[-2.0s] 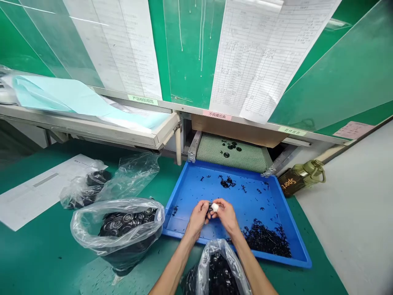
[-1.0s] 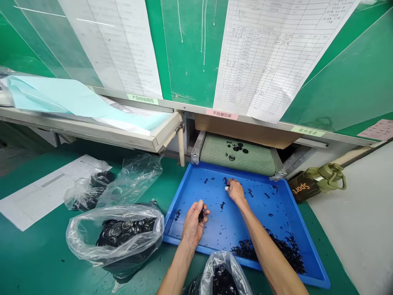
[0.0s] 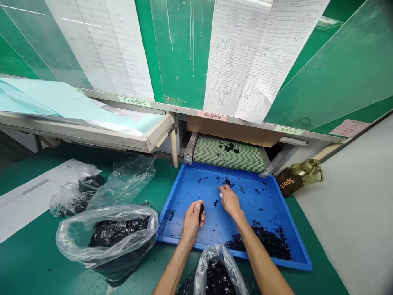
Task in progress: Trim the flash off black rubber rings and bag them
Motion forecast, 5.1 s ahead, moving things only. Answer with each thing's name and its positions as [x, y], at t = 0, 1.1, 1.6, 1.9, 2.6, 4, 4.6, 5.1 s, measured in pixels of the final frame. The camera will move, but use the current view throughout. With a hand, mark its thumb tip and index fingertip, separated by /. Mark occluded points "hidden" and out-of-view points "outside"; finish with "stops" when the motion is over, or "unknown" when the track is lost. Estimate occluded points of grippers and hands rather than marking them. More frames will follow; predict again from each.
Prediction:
stack of black rubber rings: [201, 211] [207, 212] [201, 214] [204, 216] [210, 219] [208, 221] [201, 211] [199, 213]
left hand: [201, 202]/[204, 204] [209, 206]/[209, 209] [205, 203]/[204, 203] [207, 204]/[208, 206] [214, 209]/[212, 217] [214, 212]/[212, 215] [202, 200]/[203, 201] [203, 201]/[201, 198]
right hand: [223, 197]/[216, 192] [220, 198]/[213, 195] [218, 191]/[215, 185] [220, 205]/[214, 196] [217, 212]/[209, 211] [216, 215]/[210, 207] [234, 197]/[227, 194] [239, 155]/[237, 153]

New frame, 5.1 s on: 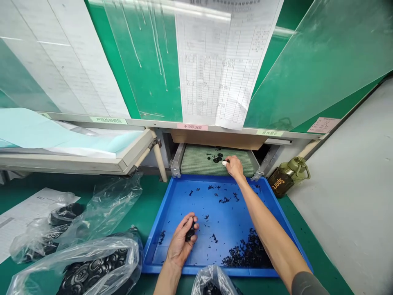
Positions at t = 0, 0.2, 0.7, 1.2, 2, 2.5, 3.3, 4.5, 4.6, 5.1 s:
stack of black rubber rings: [190, 232] [193, 233] [200, 240] [200, 238] [187, 230] [198, 230] [187, 235] [206, 237] [206, 234] [202, 234]
left hand: [194, 218]/[192, 214] [196, 216]/[198, 217] [204, 226]/[204, 233] [202, 223]/[202, 230] [187, 216]/[187, 216] [200, 219]/[201, 226] [190, 218]/[190, 225] [208, 227]/[209, 235] [207, 226]/[208, 233] [204, 222]/[204, 231]
right hand: [228, 162]/[225, 160] [224, 178]/[219, 176] [208, 234]/[201, 227] [207, 228]/[198, 225] [224, 160]/[219, 159] [208, 216]/[198, 213] [219, 185]/[212, 181] [211, 229]/[206, 221] [211, 233]/[206, 224] [210, 224]/[201, 225]

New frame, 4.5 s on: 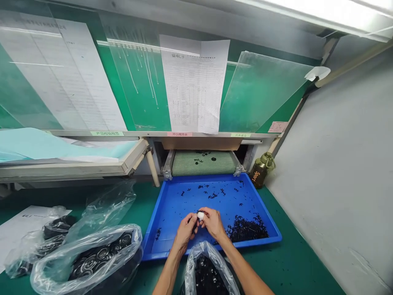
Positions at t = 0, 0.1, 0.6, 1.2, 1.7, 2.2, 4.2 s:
stack of black rubber rings: [196, 224] [197, 222] [193, 222] [185, 221] [191, 226] [170, 249] hidden
left hand: [197, 214]/[198, 222] [197, 214]/[198, 221] [194, 212]/[195, 220] [185, 209]/[186, 211] [193, 211]/[194, 218] [171, 242]/[173, 247] [198, 196]/[196, 194]
right hand: [200, 217]/[196, 212] [200, 221]/[196, 215] [199, 215]/[192, 216] [217, 160]/[215, 161] [198, 216]/[191, 217] [224, 225]/[218, 225] [244, 243]/[236, 235]

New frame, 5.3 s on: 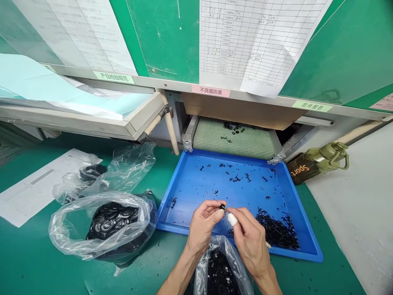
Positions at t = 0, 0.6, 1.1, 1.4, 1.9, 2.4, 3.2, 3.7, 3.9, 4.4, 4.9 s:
thin trimming knife: [247, 228] [243, 231] [225, 209] [226, 210] hidden hidden hidden hidden hidden hidden [229, 195]
small black rubber ring: [222, 207] [221, 207] [220, 202] [220, 205] [221, 209] [221, 209] [209, 196] hidden hidden hidden hidden
left hand: [222, 212]/[219, 205] [221, 211]/[219, 208] [220, 204]/[217, 199] [221, 207]/[219, 198] [222, 210]/[223, 207] [221, 212]/[223, 208] [210, 196]/[208, 194] [204, 193]/[206, 191] [206, 194]/[209, 192] [206, 197]/[207, 193] [209, 195]/[211, 185]
right hand: [237, 219]/[225, 208] [233, 223]/[223, 214] [229, 209]/[223, 210] [233, 211]/[225, 206] [226, 209]/[224, 212] [232, 206]/[228, 203] [250, 161]/[243, 158] [236, 139]/[230, 139] [236, 150]/[231, 147] [240, 139]/[237, 137] [218, 187]/[218, 185]

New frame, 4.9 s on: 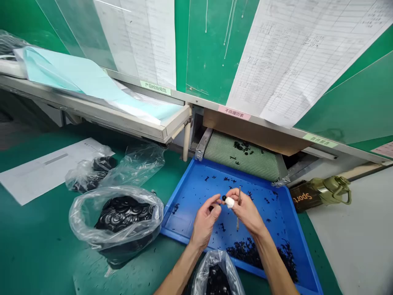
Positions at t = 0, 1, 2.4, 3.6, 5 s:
thin trimming knife: [238, 209] [246, 237] [240, 239] hidden [223, 213]
small black rubber ring: [224, 198] [222, 212] [225, 212] [218, 202] [217, 209]
left hand: [219, 206]/[220, 197] [224, 214]/[220, 209] [227, 214]/[225, 208] [215, 205]/[217, 201] [219, 211]/[218, 205]
right hand: [228, 199]/[227, 198] [233, 227]/[223, 211] [231, 217]/[224, 218] [226, 200]/[217, 197] [225, 216]/[221, 223]

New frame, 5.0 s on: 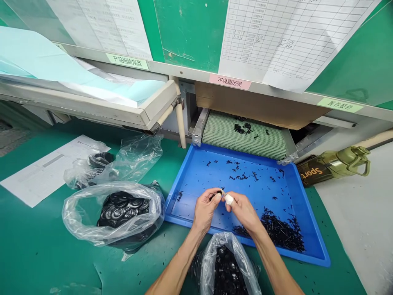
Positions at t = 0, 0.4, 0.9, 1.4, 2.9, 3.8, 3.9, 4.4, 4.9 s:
thin trimming knife: [226, 197] [232, 192] hidden hidden hidden [231, 198] [240, 204] [239, 208] [243, 208]
left hand: [222, 196]/[221, 190] [224, 196]/[222, 191] [218, 190]/[216, 186] [213, 188]/[214, 187] [211, 186]/[212, 183] [216, 191]/[216, 186] [217, 191]/[216, 187] [218, 192]/[215, 188] [220, 195]/[217, 191]
right hand: [228, 199]/[224, 207] [234, 196]/[227, 196] [261, 149]/[254, 148] [252, 131]/[246, 128] [245, 147]/[238, 145] [234, 201]/[222, 192] [232, 201]/[221, 192] [232, 203]/[222, 193] [233, 204]/[222, 194]

